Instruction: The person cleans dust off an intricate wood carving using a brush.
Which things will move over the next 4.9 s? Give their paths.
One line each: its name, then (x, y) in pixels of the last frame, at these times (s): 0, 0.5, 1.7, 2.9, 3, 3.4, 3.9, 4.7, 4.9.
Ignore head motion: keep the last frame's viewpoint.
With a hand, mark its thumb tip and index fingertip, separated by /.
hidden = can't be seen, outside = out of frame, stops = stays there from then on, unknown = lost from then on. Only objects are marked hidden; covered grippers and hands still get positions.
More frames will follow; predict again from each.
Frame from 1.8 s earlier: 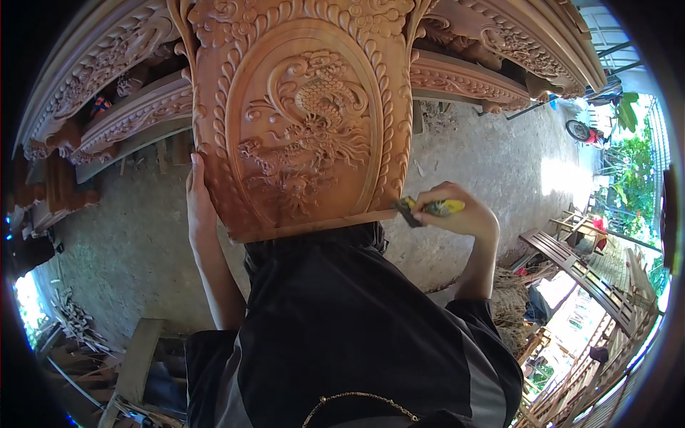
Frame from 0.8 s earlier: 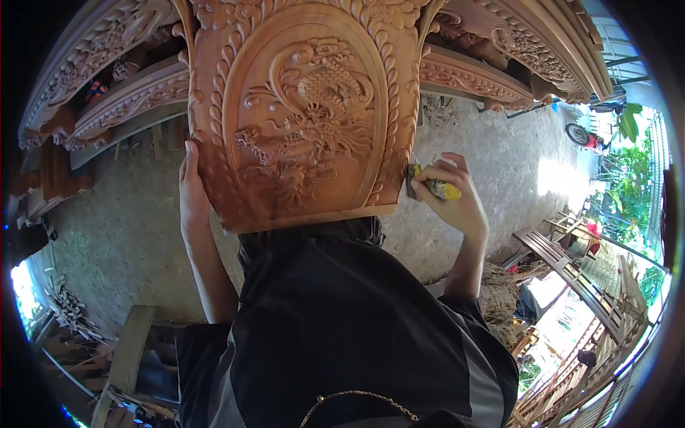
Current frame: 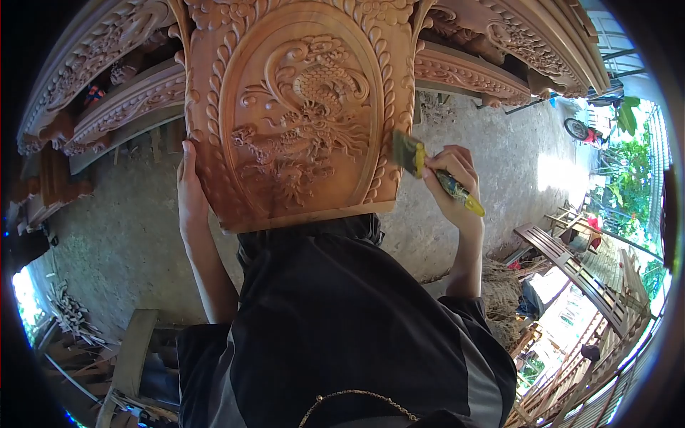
yellow-handled paintbrush: (435, 173) (422, 182) (445, 114) (404, 134) (403, 144) (386, 67) (317, 83) (272, 146) (274, 140)
left hand: (181, 141)/(207, 136) (185, 143)/(207, 135) (183, 144)/(207, 137) (184, 147)/(196, 145) (187, 145)/(200, 147) (184, 144)/(196, 145) (185, 146)/(197, 145) (189, 147)/(200, 147) (191, 148)/(202, 148)
right hand: (424, 175)/(430, 170) (414, 179)/(419, 172) (435, 111)/(437, 107) (394, 129)/(399, 127) (392, 136)/(394, 131) (359, 75)/(366, 68) (312, 80)/(318, 75) (266, 124)/(272, 122) (266, 137)/(270, 134)

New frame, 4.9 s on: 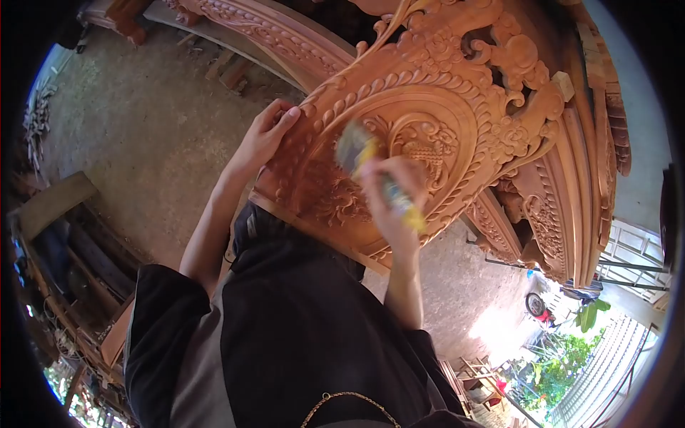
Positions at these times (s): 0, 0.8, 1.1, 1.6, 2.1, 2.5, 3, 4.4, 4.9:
yellow-handled paintbrush: (378, 174) (358, 198) (353, 200) (346, 220) (338, 233) (391, 242) (397, 256) (435, 229) (434, 220)
right hand: (374, 168)/(380, 169) (339, 190)/(348, 194) (335, 194)/(342, 199) (330, 219)/(337, 217) (330, 232)/(335, 226) (376, 242)/(382, 241) (406, 245)/(409, 249) (413, 219)/(420, 220) (420, 203)/(428, 205)

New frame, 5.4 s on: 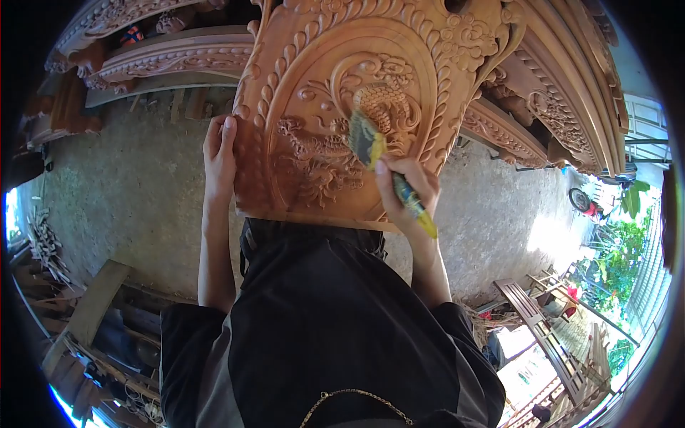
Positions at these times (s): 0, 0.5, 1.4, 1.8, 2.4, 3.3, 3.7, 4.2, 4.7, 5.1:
yellow-handled paintbrush: (390, 171) (422, 152) (382, 169) (369, 154) (392, 144) (440, 120) (429, 118) (392, 108) (336, 135) (313, 183)
right hand: (388, 158)/(395, 162) (406, 145)/(412, 151) (383, 169)/(378, 159) (376, 156)/(370, 145) (399, 150)/(376, 134) (417, 105)/(421, 115) (418, 99)/(416, 111) (378, 87)/(377, 99) (341, 115)/(344, 124) (306, 167)/(312, 171)

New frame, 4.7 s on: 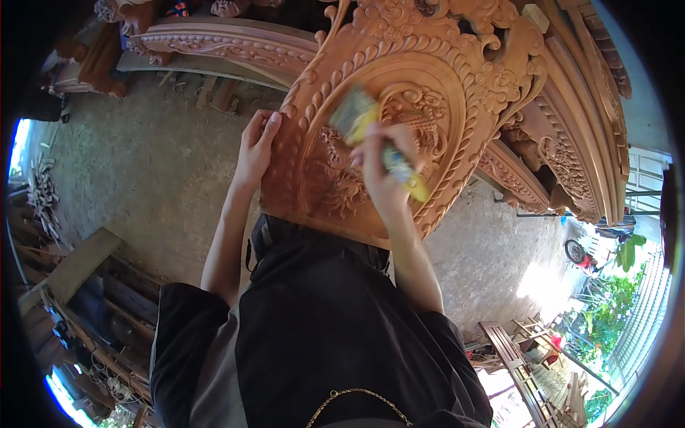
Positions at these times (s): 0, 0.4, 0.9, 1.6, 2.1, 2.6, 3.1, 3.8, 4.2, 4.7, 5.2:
yellow-handled paintbrush: (378, 143) (348, 183) (364, 176) (357, 225) (313, 222) (286, 229) (298, 232) (300, 205) (299, 205) (338, 213) (334, 217)
left hand: (276, 114)/(281, 121) (275, 113)/(281, 120) (276, 113)/(281, 120) (276, 113)/(289, 120) (276, 114)/(289, 119) (275, 117)/(284, 123) (300, 203)/(297, 212) (311, 178)/(305, 186) (313, 181)/(308, 189) (359, 191)/(354, 202) (359, 197)/(345, 195)
right hand: (386, 127)/(386, 136) (344, 167)/(349, 172) (355, 173)/(361, 178) (348, 220)/(353, 220) (321, 222)/(315, 219) (295, 227)/(291, 224) (329, 234)/(317, 214) (454, 158)/(454, 159) (456, 157)/(459, 155) (456, 159)/(459, 156) (456, 160)/(455, 159)

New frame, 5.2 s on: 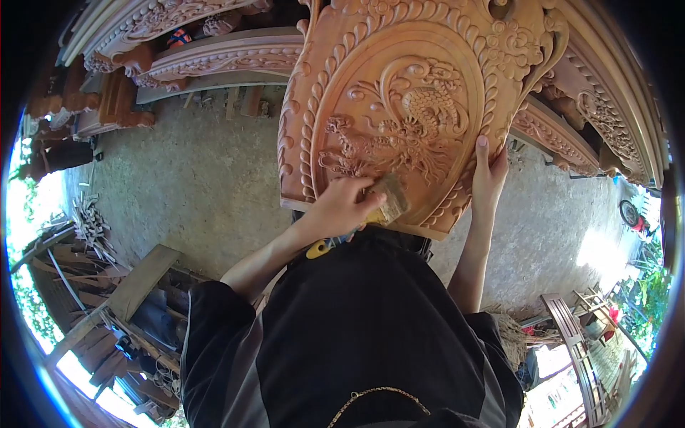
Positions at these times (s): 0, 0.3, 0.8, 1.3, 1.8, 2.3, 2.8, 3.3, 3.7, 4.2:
yellow-handled paintbrush: (361, 216) (353, 207) (351, 207) (345, 210) (333, 208) (369, 228) (407, 199) (376, 187) (376, 175) (370, 156)
left hand: (382, 194)/(370, 191) (373, 178)/(361, 172) (371, 177)/(364, 187) (358, 179)/(356, 186) (354, 183)/(344, 181) (394, 207)/(381, 201) (380, 168)/(378, 172) (268, 123)/(267, 122) (278, 129)/(302, 131) (276, 130)/(301, 130)
right hand: (484, 136)/(486, 133) (481, 135)/(484, 137) (479, 140)/(488, 144) (480, 140)/(488, 141) (479, 140)/(486, 144) (427, 190)/(469, 167) (390, 197)/(394, 187) (362, 179)/(361, 169) (357, 171)/(350, 156) (357, 142)/(349, 130)

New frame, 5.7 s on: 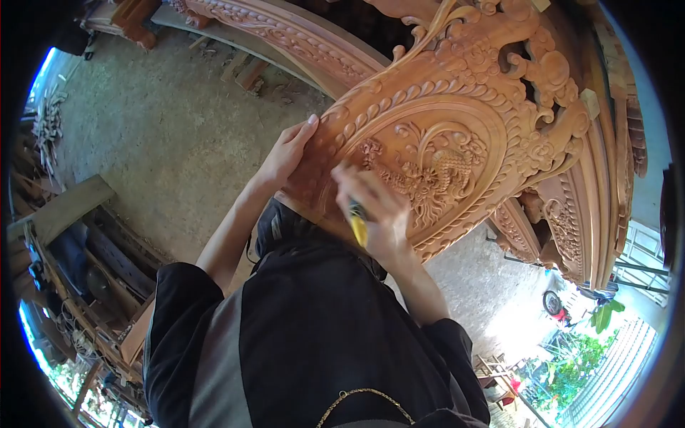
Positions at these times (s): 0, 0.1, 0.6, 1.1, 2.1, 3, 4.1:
yellow-handled paintbrush: (353, 210) (379, 191) (391, 193) (425, 210) (404, 245) (385, 245) (345, 232)
left hand: (315, 117)/(331, 128) (313, 117)/(331, 127) (314, 117)/(331, 127) (313, 118)/(328, 129) (316, 114)/(331, 129) (303, 114)/(326, 124) (298, 160)/(314, 162)
right hand: (345, 195)/(335, 174) (358, 177)/(355, 160) (378, 171)/(377, 161) (409, 190)/(414, 180) (402, 235)/(402, 230) (380, 227)/(383, 217) (339, 219)/(329, 206)

